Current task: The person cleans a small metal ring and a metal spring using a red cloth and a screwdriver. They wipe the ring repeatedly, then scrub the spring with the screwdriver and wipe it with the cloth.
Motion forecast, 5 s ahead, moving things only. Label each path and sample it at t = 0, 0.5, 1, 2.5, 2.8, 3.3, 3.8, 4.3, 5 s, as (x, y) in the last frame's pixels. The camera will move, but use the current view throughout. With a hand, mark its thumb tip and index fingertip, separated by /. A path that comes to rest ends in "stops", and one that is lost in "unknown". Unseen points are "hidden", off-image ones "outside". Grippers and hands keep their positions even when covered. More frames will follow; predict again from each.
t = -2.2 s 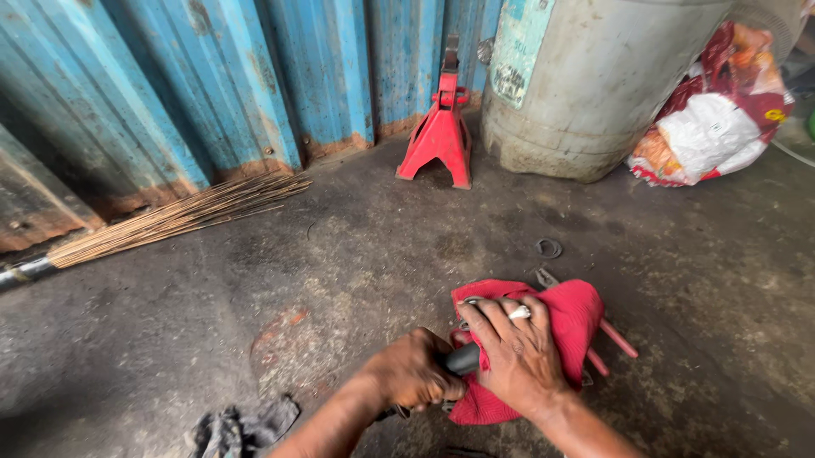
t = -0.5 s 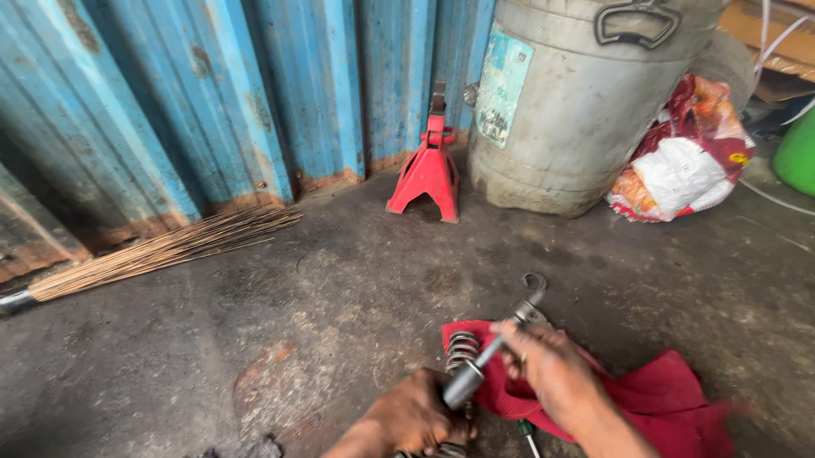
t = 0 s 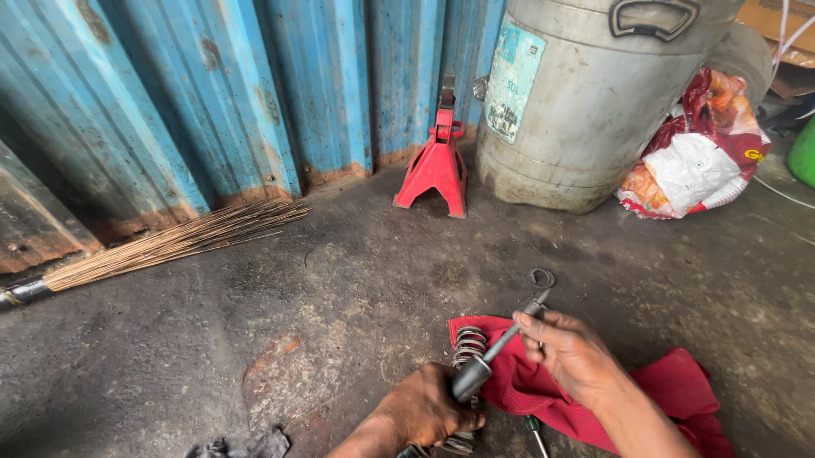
red cloth: (637, 401) (637, 401) (625, 394) (627, 398) (613, 393) (613, 393) (591, 409) (471, 382) (577, 346)
shock absorber strut: (465, 383) (454, 371) (444, 372) (413, 370) (387, 379) (384, 381) (401, 351) (375, 381) (352, 368)
left hand: (483, 421)/(463, 412) (471, 403)/(451, 384) (433, 398)/(429, 376) (420, 376)/(417, 368) (448, 364)/(455, 365) (446, 375)/(449, 371) (438, 330)/(442, 329) (441, 360)/(457, 342) (420, 340)/(426, 344)
right hand: (522, 322)/(517, 325) (486, 348)/(478, 355) (520, 371)/(527, 359) (508, 358)/(527, 375) (485, 350)/(490, 386) (473, 353)/(482, 383) (568, 406)/(571, 347) (509, 354)/(503, 318) (645, 300)/(637, 285)

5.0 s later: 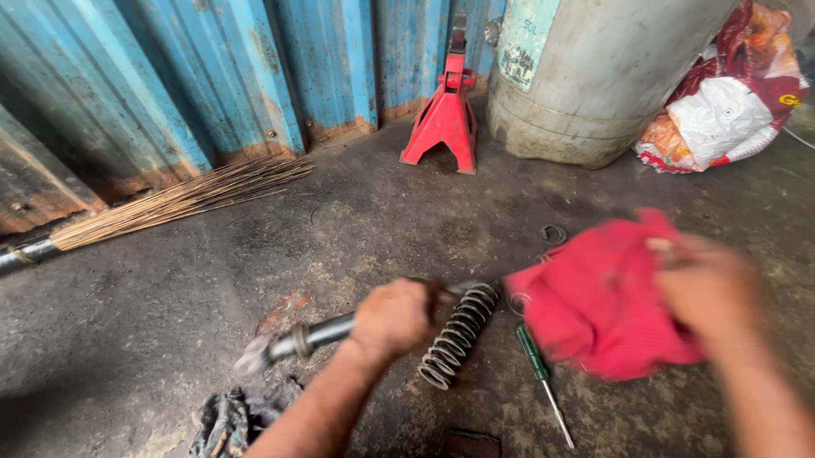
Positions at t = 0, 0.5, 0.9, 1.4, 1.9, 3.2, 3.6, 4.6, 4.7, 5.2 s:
red cloth: (605, 299) (674, 346) stops
shock absorber strut: (359, 324) (394, 364) (379, 353) (369, 341) (346, 326) (331, 355) (353, 324) (394, 352) (346, 356) (372, 363)
flat metal blade: hidden hidden (564, 329) (486, 326) (488, 297) (476, 305) (484, 299) (475, 297) (475, 297) (496, 286)
left hand: (429, 298)/(434, 302) (451, 355)/(472, 336) (450, 338)/(439, 328) (453, 309)/(445, 304) (456, 289)/(448, 288) (450, 322)/(436, 308) (450, 324)/(445, 320) (461, 312)/(453, 316) (454, 340)/(447, 341) (447, 290)/(446, 299)
right hand: (664, 259)/(656, 245) (567, 346)/(589, 337) (568, 331)/(577, 328) (489, 340)/(492, 317) (492, 317)/(498, 293) (484, 326)/(484, 298) (483, 318)/(488, 291) (489, 319)/(484, 287) (488, 318)/(484, 288) (500, 308)/(508, 287)

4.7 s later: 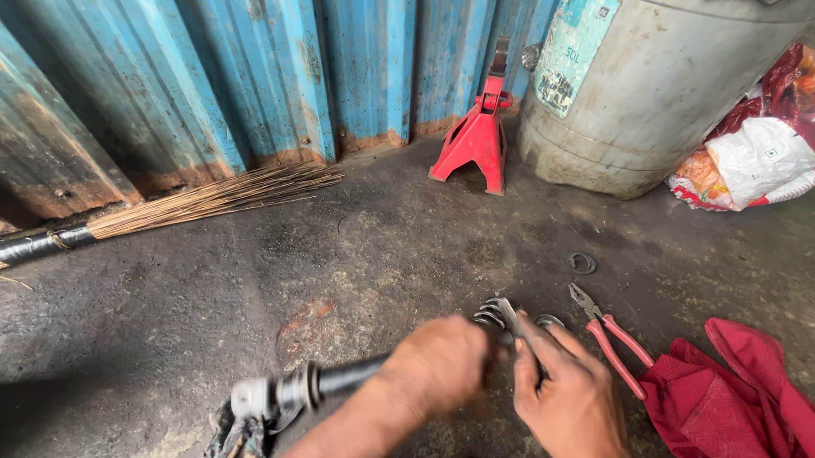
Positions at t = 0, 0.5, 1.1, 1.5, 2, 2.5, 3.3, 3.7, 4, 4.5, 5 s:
shock absorber strut: (376, 371) (405, 383) (374, 362) (404, 397) (416, 407) (416, 410) (443, 412) (384, 357) (381, 366) (382, 372) (370, 365)
flat metal blade: (513, 323) (537, 315) (520, 329) (532, 329) (528, 329) (546, 332) (548, 316) (542, 336) (524, 333) (522, 337) (527, 343)
left hand: (487, 366)/(478, 365) (488, 315)/(483, 322) (479, 357)/(472, 358) (490, 320)/(491, 347) (501, 318)/(497, 358) (502, 320)/(493, 361) (502, 319)/(501, 360) (492, 325)/(484, 322) (485, 357)/(486, 362) (484, 376)/(479, 378) (475, 352)/(461, 347)
right hand: (526, 346)/(524, 315) (540, 338)/(550, 317) (519, 351)/(527, 331) (534, 344)/(540, 328) (533, 345)/(541, 335) (555, 346)/(553, 338) (551, 329)/(541, 309) (553, 361)/(565, 316) (530, 354)/(537, 320) (523, 358)/(528, 317) (530, 370)/(532, 330)

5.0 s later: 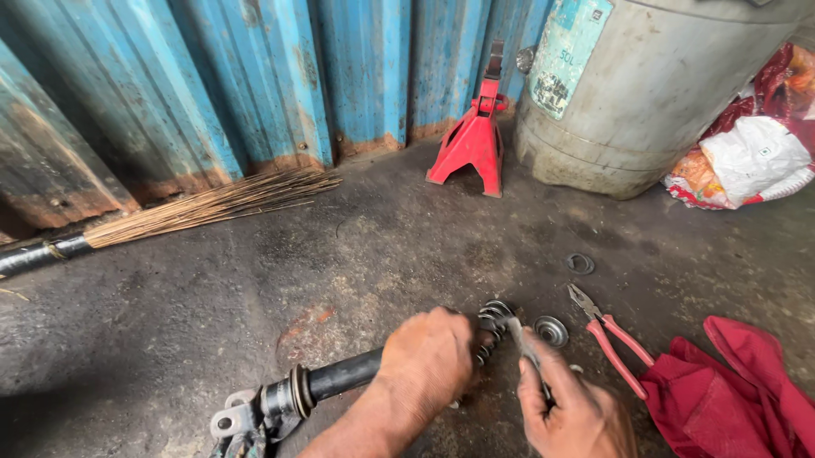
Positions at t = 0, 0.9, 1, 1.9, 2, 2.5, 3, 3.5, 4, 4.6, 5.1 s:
shock absorber strut: (367, 369) (374, 355) (374, 352) (379, 363) (378, 362) (383, 382) (375, 362) (375, 362) (381, 376) (372, 364) (386, 356)
flat metal blade: (523, 343) (508, 395) (531, 351) (536, 333) (533, 331) (528, 337) (550, 319) (526, 331) (526, 346) (521, 331) (532, 323)
left hand: (472, 354)/(458, 349) (470, 333)/(469, 336) (472, 325)/(466, 328) (490, 345)/(491, 332) (490, 345)/(487, 332) (485, 369)/(488, 367) (492, 350)/(476, 340) (490, 347)/(472, 344) (482, 368)/(478, 366) (483, 345)/(469, 339) (485, 366)/(488, 355)
right hand: (527, 371)/(528, 331) (523, 402)/(515, 371) (547, 378)/(539, 351) (549, 352)/(553, 328) (546, 355)/(549, 331) (534, 356)/(539, 328) (551, 353)/(569, 327) (534, 355)/(540, 332) (528, 372)/(529, 339) (528, 354)/(533, 330) (535, 343)/(538, 319)

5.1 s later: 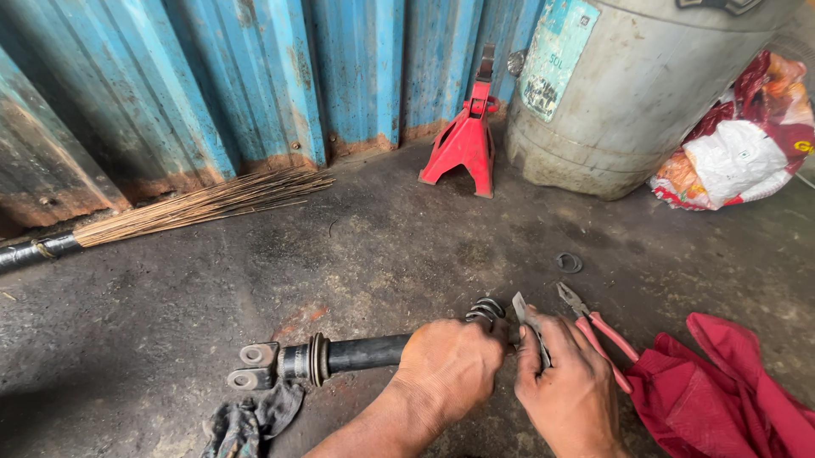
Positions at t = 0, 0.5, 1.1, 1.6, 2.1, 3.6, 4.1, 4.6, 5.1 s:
shock absorber strut: (385, 351) (366, 358) (377, 361) (360, 355) (362, 356) (375, 373) (447, 382) (444, 419) (445, 418)
flat metal blade: (526, 318) (533, 328) (521, 322) (500, 360) (518, 320) (561, 326) (536, 320) (542, 324) (556, 329)
left hand: (481, 360)/(484, 350) (477, 340)/(463, 334) (483, 349)/(473, 348) (465, 337)/(460, 334) (482, 331)/(462, 332) (489, 320)/(479, 326) (512, 321)/(501, 351) (513, 324)/(505, 368) (506, 325)/(502, 370)
right hand: (530, 336)/(532, 314) (528, 361)/(535, 332) (525, 344)/(528, 323) (506, 378)/(506, 345) (522, 342)/(529, 311) (554, 341)/(550, 327) (543, 330)/(550, 320) (552, 327)/(556, 314) (559, 332)/(563, 323)

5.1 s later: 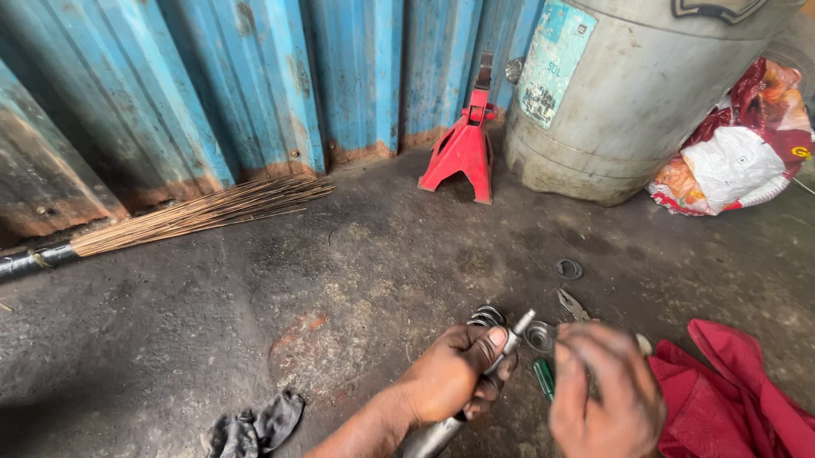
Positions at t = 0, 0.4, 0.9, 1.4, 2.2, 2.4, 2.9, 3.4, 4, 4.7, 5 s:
shock absorber strut: (442, 430) (439, 419) (443, 424) (436, 420) (439, 420) (439, 413) (440, 429) (442, 430) (440, 431) (433, 425) (435, 421)
flat metal blade: (554, 338) (515, 341) (510, 331) (506, 340) (529, 325) (501, 329) (512, 335) (505, 339) (503, 339) stops
left hand: (504, 334)/(500, 380) (500, 332)/(496, 369) (500, 330)/(504, 347) (493, 336)/(491, 372) (484, 327)/(491, 363) (476, 321)/(486, 356) (479, 324)/(489, 357) (483, 326)/(493, 366) (485, 331)/(490, 354) (475, 322)/(485, 358) (480, 330)/(487, 364)
right hand: (557, 341)/(561, 333) (540, 347)/(544, 335) (522, 347)/(529, 334) (516, 355)/(521, 345) (527, 336)/(529, 324) (516, 349)/(516, 331) (520, 345)/(521, 328) (514, 343)/(514, 329) (515, 345)/(515, 327) stops

